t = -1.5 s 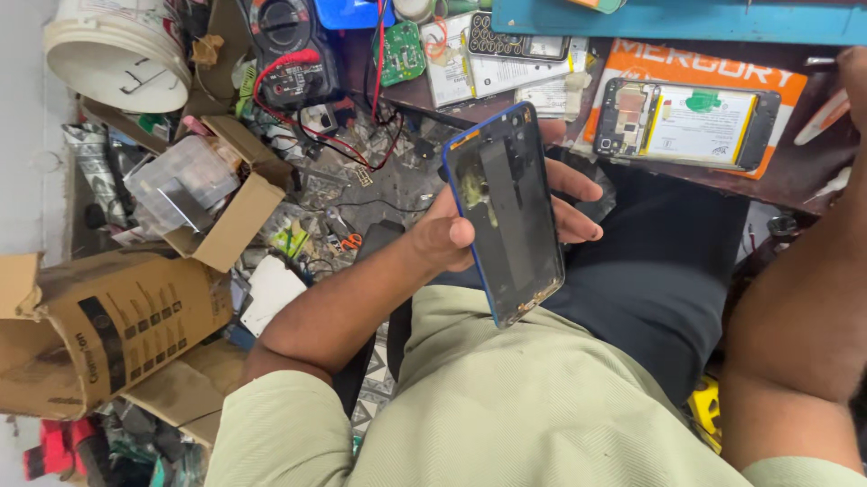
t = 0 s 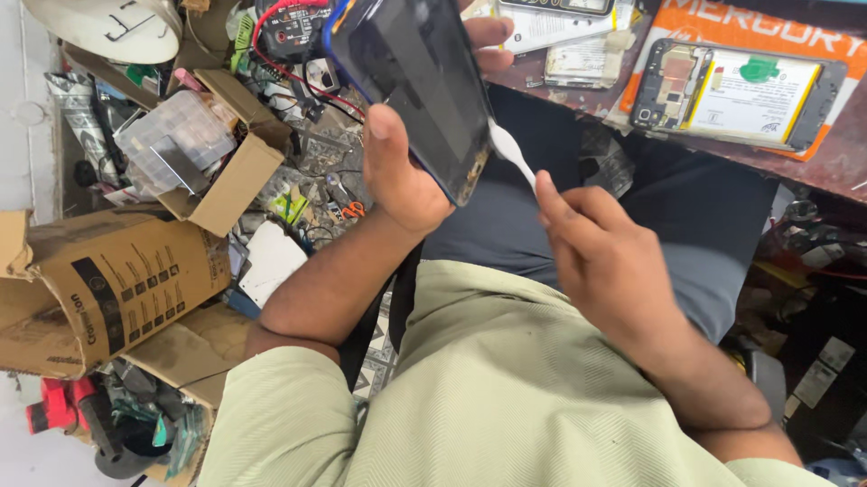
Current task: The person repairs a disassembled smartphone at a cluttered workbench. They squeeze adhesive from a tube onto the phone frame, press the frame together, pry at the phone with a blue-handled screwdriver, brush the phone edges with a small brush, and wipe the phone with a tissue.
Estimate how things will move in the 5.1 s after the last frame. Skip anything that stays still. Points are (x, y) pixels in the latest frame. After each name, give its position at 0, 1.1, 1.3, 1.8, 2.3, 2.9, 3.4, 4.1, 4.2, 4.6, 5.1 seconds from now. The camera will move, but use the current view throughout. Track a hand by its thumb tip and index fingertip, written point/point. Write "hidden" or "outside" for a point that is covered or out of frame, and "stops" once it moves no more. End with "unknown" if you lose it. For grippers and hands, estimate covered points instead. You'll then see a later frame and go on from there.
blue phone back cover: (410, 88) (392, 233) (328, 189) (236, 227) (238, 295) (242, 191) (270, 172) (406, 295) (391, 291) (439, 292) (473, 279)
white and orange toothbrush: (539, 189) (470, 183) (465, 198) (508, 96) (469, 210) (481, 127) (491, 146) (509, 172) (505, 202) hidden hidden
left hand: (368, 119)/(460, 27) (445, 291)/(355, 146) (397, 246)/(285, 115) (182, 161)/(255, 126) (299, 382)/(155, 251) (216, 287)/(266, 105) (287, 308)/(286, 46) (378, 310)/(399, 205) (373, 299)/(390, 192) (376, 353)/(424, 279) (392, 343)/(459, 253)
right hand: (549, 224)/(533, 178) (484, 217)/(466, 169) (483, 234)/(460, 188) (513, 112)/(514, 66) (487, 215)/(486, 200) (511, 137)/(499, 127) (503, 161)/(488, 148) (533, 184)/(525, 166) (524, 185)/(515, 167) (538, 165)/(534, 149) (550, 158)/(540, 143)

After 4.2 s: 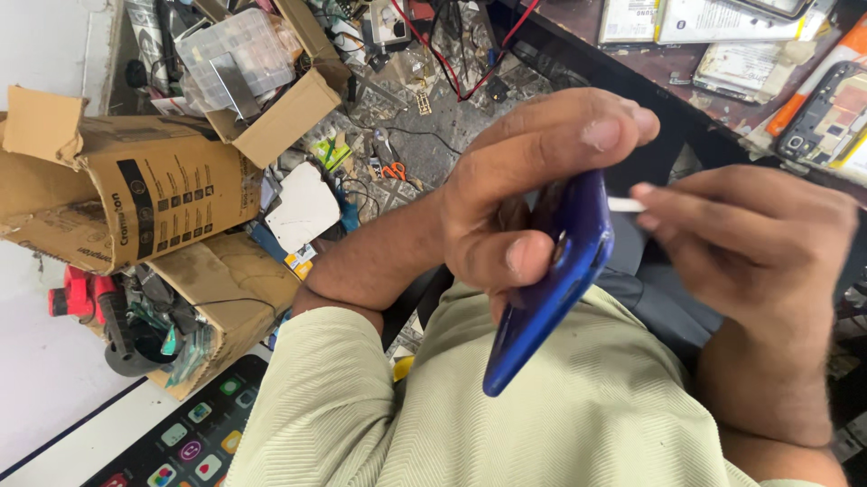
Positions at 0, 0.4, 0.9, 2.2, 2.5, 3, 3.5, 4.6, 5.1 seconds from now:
blue phone back cover: (555, 277) (616, 292) (655, 286) (505, 65) (510, 59) (517, 67) (515, 72) (505, 75) (501, 87)
white and orange toothbrush: (631, 206) hidden hidden (717, 188) (629, 206) (632, 198) (627, 199) (587, 225) (628, 219)
left hand: (521, 280)/(593, 176) (509, 333)/(621, 277) (527, 327)/(665, 258) outside outside/(501, 4) outside/(512, 9) outside/(511, 13) outside/(496, 23) (414, 16)/(451, 39)
right hand: (649, 192)/(654, 172) (670, 175)/(676, 158) (695, 171)/(692, 153) (700, 186)/(732, 177) (612, 196)/(642, 186) (612, 187)/(644, 177) (606, 187)/(636, 176) (574, 221)/(593, 214) (606, 208)/(635, 198)

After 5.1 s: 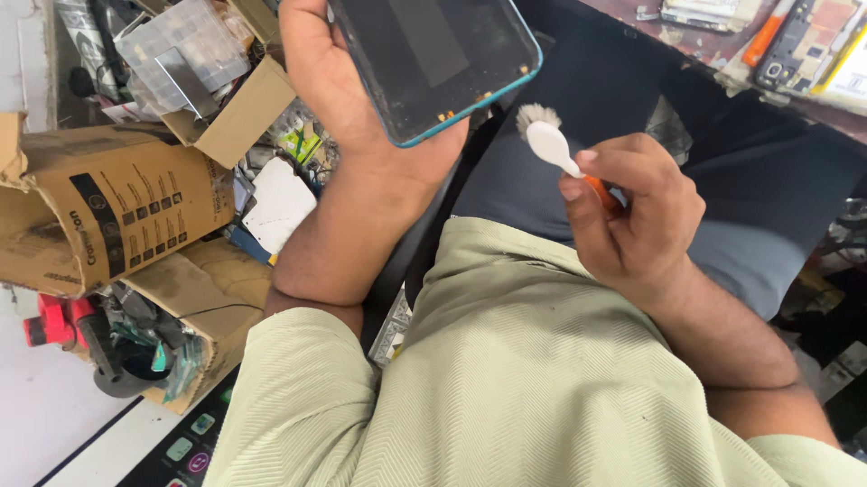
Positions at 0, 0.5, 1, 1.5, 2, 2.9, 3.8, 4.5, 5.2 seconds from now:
blue phone back cover: (433, 47) (448, 54) (450, 55) (451, 60) (439, 61) (447, 49) (603, 112) (445, 39) outside
white and orange toothbrush: (587, 180) (589, 178) (592, 177) (587, 179) (566, 206) (664, 148) hidden (565, 189) (517, 101)
left hand: outside outside/(385, 11) outside/(383, 12) outside/(378, 11) (303, 6)/(358, 7) outside (509, 193)/(573, 4) (310, 115)/outside (246, 28)/outside
right hand: (564, 171)/(591, 157) (562, 168)/(590, 151) (569, 166)/(599, 150) (565, 170)/(592, 155) (566, 191)/(584, 185) (651, 149)/(687, 129) (609, 136)/(627, 123) (573, 187)/(577, 172) (544, 124)/(566, 128)

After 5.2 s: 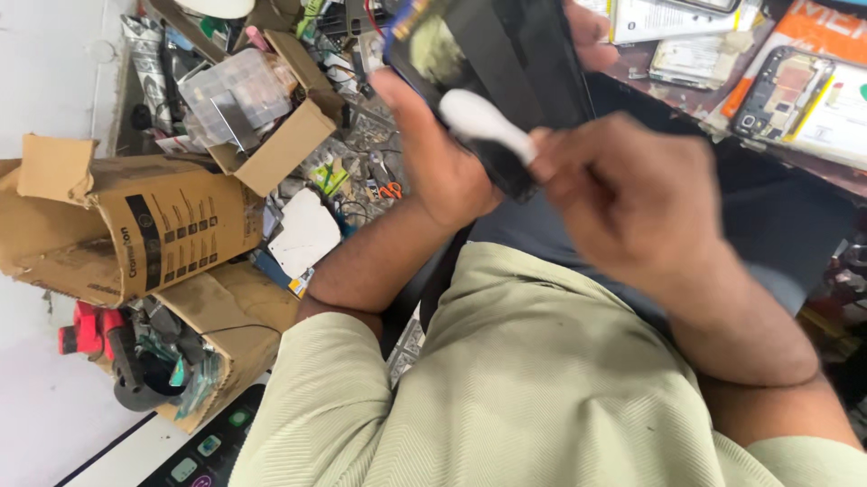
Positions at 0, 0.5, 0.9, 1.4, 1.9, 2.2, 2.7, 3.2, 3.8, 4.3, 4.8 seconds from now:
blue phone back cover: (499, 78) (424, 76) (518, 27) (552, 47) (545, 69) (586, 86) (520, 119) (530, 121) (510, 111) (578, 97) (601, 94)
white and orange toothbrush: (522, 146) (524, 192) (622, 192) (631, 175) (606, 189) (591, 212) (656, 187) (616, 174) (614, 144) (600, 161) (583, 182)
left hand: (338, 94)/(514, 38) (309, 125)/(452, 42) (393, 20)/outside (440, 36)/outside (484, 154)/(570, 15) (512, 159)/(594, 26) (441, 122)/(541, 51) (455, 126)/(558, 63) (399, 118)/(551, 86) (482, 145)/(600, 87) (509, 124)/(605, 63)
right hand: (541, 163)/(557, 166) (552, 193)/(551, 190) (633, 195)/(637, 186) (637, 192)/(638, 192) (628, 185)/(624, 189) (613, 209)/(612, 204) (667, 188)/(678, 183) (631, 184)/(633, 179) (627, 150)/(629, 143) (765, 95)/(743, 99) (608, 178)/(636, 174)

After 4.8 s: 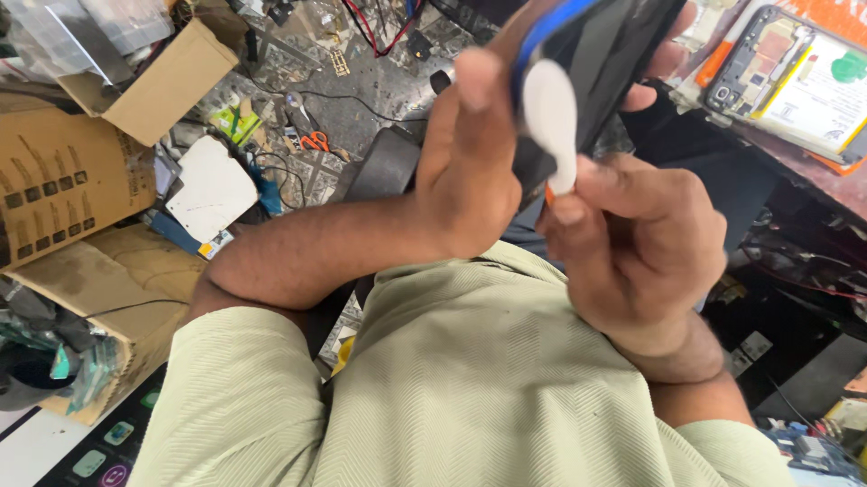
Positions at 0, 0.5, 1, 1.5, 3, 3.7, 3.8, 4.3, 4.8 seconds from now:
blue phone back cover: (596, 74) (519, 76) (407, 37) (606, 87) (676, 69) (651, 108) (660, 116) (669, 118) (617, 106)
white and orange toothbrush: (558, 179) (516, 205) (659, 186) outside (633, 232) (683, 229) (692, 235) (728, 230) (744, 104)
left hand: (482, 113)/(594, 26) (385, 91)/(581, 53) (234, 89)/outside outside/(651, 23) (636, 42)/(701, 35) (612, 44)/(686, 77) (624, 49)/(694, 97) (641, 60)/(693, 93) (613, 53)/(645, 83)
right hand: (590, 177)/(619, 171) (567, 206)/(578, 192) (673, 199)/(682, 188) outside (617, 181)/(672, 106) (695, 156)/(724, 121) (713, 163)/(743, 131) (718, 156)/(788, 111) (746, 112)/(791, 76)

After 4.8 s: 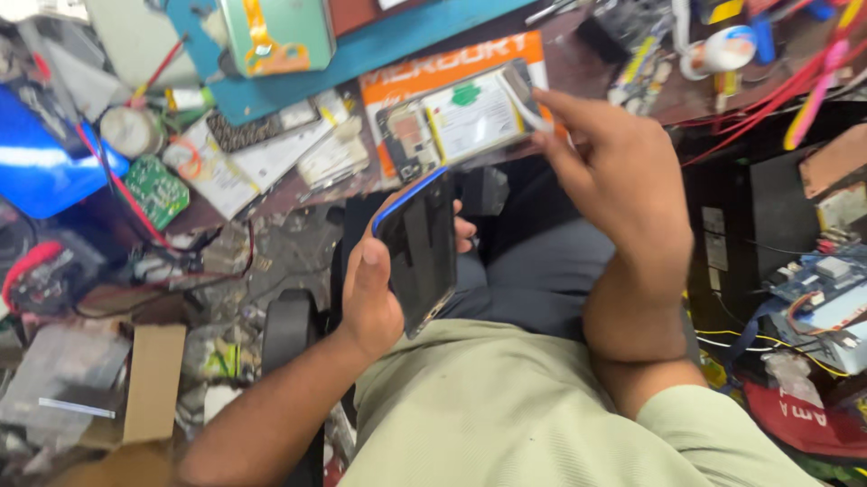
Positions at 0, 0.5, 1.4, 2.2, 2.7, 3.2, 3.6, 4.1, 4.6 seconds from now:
blue phone back cover: (417, 250) (400, 231) (363, 229) (376, 209) (430, 229) (427, 257) (446, 236) (401, 284) (415, 371)
white and orange toothbrush: (545, 122) outside outside stops
metal tweezers: hidden outside outside outside (618, 143) (482, 161) (485, 196) (454, 109) hidden
left hand: (361, 246)/(436, 197) (356, 229)/(396, 174) (304, 243)/(352, 169) (329, 204)/(369, 153) (377, 221)/(456, 161) (391, 240)/(458, 207) (416, 236)/(472, 201) (370, 353)/(414, 233) (412, 449)/(428, 356)
right hand: (542, 141)/(546, 95) (565, 14)/outside (587, 44)/(600, 27) (746, 36)/(841, 16) (679, 110)/(769, 53) (468, 160)/(508, 133) (471, 163)/(468, 161) (455, 72)/(442, 53) (129, 72)/(166, 52)

